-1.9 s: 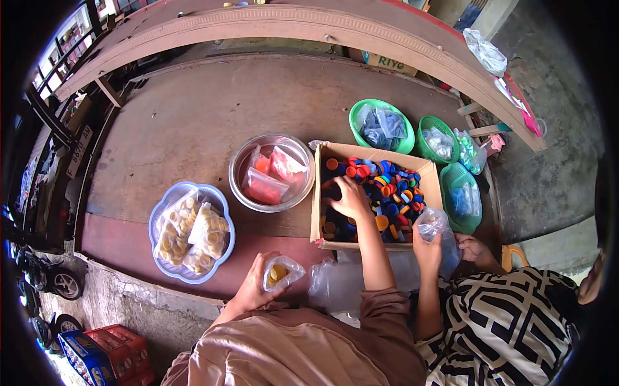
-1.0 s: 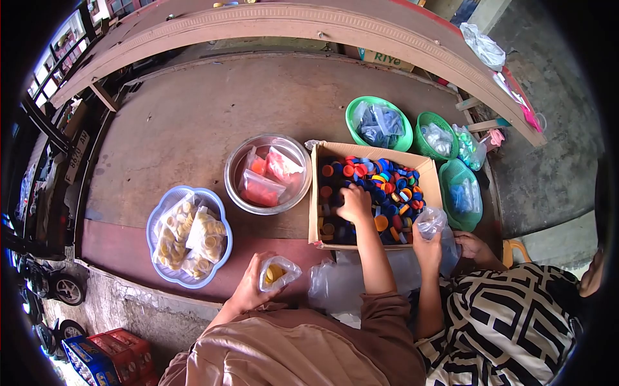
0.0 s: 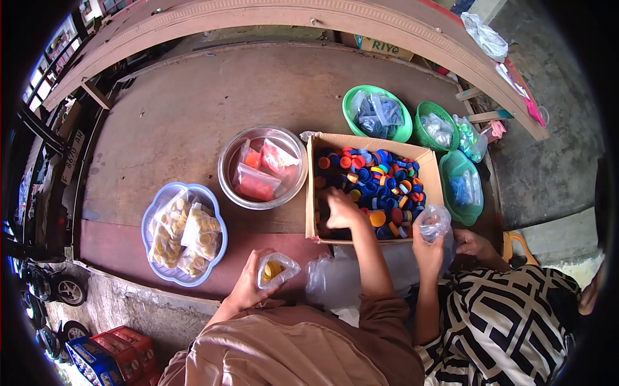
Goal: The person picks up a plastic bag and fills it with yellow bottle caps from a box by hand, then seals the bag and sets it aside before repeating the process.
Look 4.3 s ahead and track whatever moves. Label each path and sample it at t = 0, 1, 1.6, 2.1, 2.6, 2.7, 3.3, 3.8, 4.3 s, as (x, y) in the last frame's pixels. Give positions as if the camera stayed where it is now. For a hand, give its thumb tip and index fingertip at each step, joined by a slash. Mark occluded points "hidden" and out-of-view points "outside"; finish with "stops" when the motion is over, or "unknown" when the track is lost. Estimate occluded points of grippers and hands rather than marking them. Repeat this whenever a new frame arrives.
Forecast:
yellow bottle cap: hidden (343, 213) (278, 266) hidden hidden hidden hidden hidden hidden
yellow bottle cap: hidden hidden hidden hidden hidden hidden (351, 181) (275, 276) hidden
right hand: (333, 212)/(323, 190) (333, 214)/(339, 212) (286, 255)/(290, 252) (327, 189)/(320, 180) (331, 193)/(328, 183) (325, 190)/(324, 181) (354, 180)/(355, 168) (281, 276)/(281, 261) (367, 183)/(370, 179)

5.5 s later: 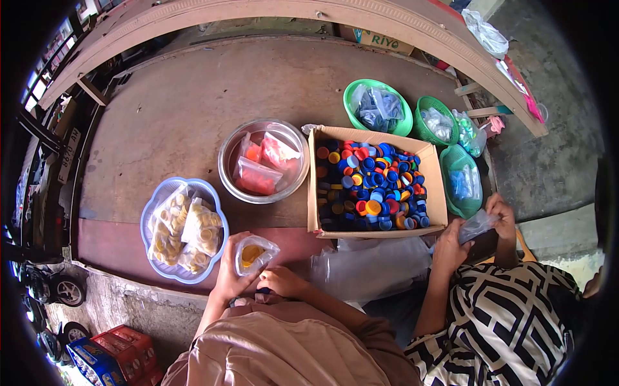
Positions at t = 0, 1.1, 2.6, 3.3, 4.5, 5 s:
clear plastic bag of yellow caps: (254, 254) (272, 252) (274, 258) (282, 276) (279, 266) (281, 270)
blue bottle cap: (264, 290) (372, 217) hidden hidden hidden hidden
left hand: (262, 267)/(246, 235) (278, 267)/(266, 235) (279, 273)/(268, 240) (293, 286)/(291, 257) (282, 280)/(275, 246) (284, 284)/(277, 250)
right hand: (262, 288)/(264, 283) (373, 224)/(369, 213) (367, 215)/(376, 198) (286, 271)/(283, 264) (365, 197)/(372, 195) (342, 209)/(347, 206)

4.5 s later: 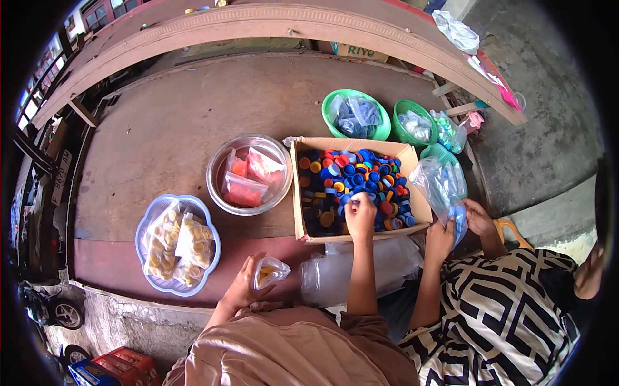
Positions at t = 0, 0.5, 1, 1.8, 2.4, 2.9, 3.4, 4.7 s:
clear plastic bag of yellow caps: (270, 273) (272, 276) (264, 269) (266, 256) (259, 224) (266, 237) (267, 241) (250, 267)
yellow bottle cap: hidden (332, 213) (272, 262) hidden hidden hidden hidden hidden
left hand: (273, 287)/(264, 254) (276, 290)/(267, 257) (277, 278)/(268, 248) (279, 292)/(242, 240) (242, 236)/(239, 212) (229, 238)/(243, 220) (229, 240)/(255, 228) (228, 251)/(251, 245)
right hand: (347, 201)/(354, 199) (327, 215)/(331, 212) (279, 260)/(277, 255) (278, 254)/(276, 249) (290, 219)/(280, 203) (299, 232)/(284, 216) (295, 227)/(288, 214) (368, 218)/(379, 209)

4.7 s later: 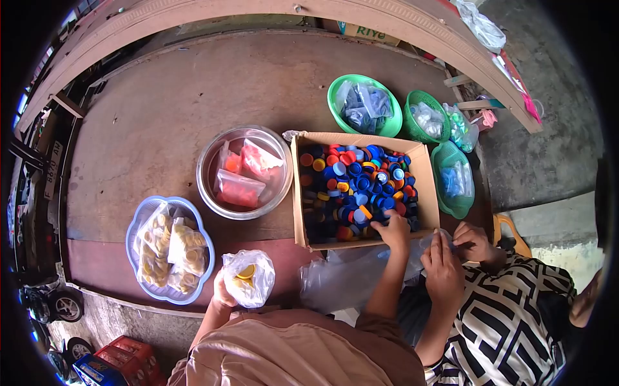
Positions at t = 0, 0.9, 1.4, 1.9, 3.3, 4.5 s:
clear plastic bag of yellow caps: (248, 278) (263, 272) (269, 270) (267, 284) (263, 285) (268, 282)
yellow bottle cap: hidden hidden (336, 250) (266, 299) (263, 278) (268, 275)
left hand: (222, 262)/(247, 254) (234, 266)/(258, 255) (238, 264)/(262, 257) (255, 272)/(274, 266) (243, 274)/(266, 269) (242, 279)/(263, 274)
right hand: (373, 222)/(386, 213) (362, 236)/(377, 225) (328, 262)/(347, 237) (278, 305)/(276, 286) (352, 196)/(354, 185) (345, 195)/(350, 195)

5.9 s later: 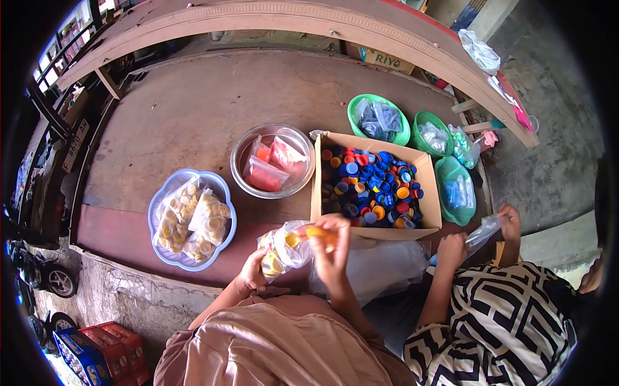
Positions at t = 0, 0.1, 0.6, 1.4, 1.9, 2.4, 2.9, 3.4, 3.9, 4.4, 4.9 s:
clear plastic bag of yellow caps: (284, 249) (282, 252) (290, 255) (287, 260) (286, 263) (287, 260) (288, 256) (283, 236) (271, 226) (253, 247) (240, 244)
orange-yellow bottle cap: (315, 233) (301, 247) (304, 251) (289, 256) (288, 257) (289, 253) (290, 250) hidden hidden hidden hidden
yellow bottle cap: hidden hidden hidden hidden hidden hidden (417, 197) (310, 231) hidden hidden hidden
left hand: (264, 244)/(280, 240) (264, 245)/(281, 243) (266, 247)/(289, 249) (261, 248)/(288, 250) (259, 254)/(288, 254) unknown
right hand: (312, 236)/(324, 226) (291, 246)/(308, 242) (301, 257)/(303, 239) (411, 206)/(413, 208) (402, 214)/(404, 207) (421, 198)/(427, 193) (420, 191)/(412, 192) (306, 230)/(307, 220) (293, 238)/(284, 204) (273, 238)/(259, 203) (254, 199)/(253, 184)

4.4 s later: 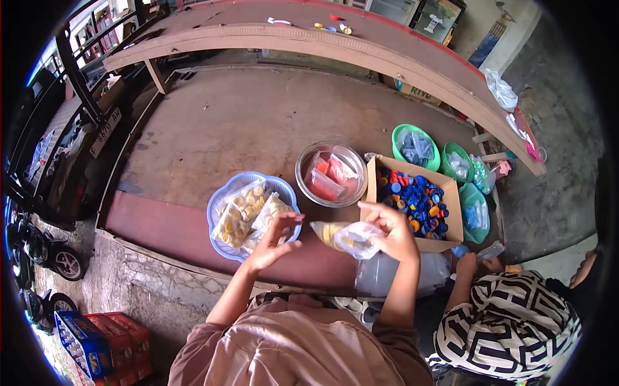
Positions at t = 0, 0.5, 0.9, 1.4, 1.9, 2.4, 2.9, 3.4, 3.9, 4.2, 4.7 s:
clear plastic bag of yellow caps: (346, 238) (327, 239) (349, 254) (342, 273) (351, 260) (343, 256) (351, 263) (347, 271) (351, 277) (348, 286) (326, 299)
left hand: (299, 245)/(297, 214) (331, 243)/(337, 221) (341, 268)/(333, 256) (339, 275)/(336, 265) (330, 279)/(326, 263) (327, 274)/(325, 256) (331, 279)/(332, 261) (313, 288)/(322, 262) (306, 297)/(315, 272) (293, 308)/(298, 282) (291, 318)/(298, 293)
right hand: (363, 232)/(357, 204) (345, 202)/(343, 190) (367, 233)/(373, 211) (351, 265)/(345, 256) (385, 234)/(388, 231) (374, 246)/(375, 231) (383, 256)/(381, 239) (396, 255)/(398, 250) (406, 253)/(408, 245) (419, 263)/(425, 256) (376, 291)/(383, 280)

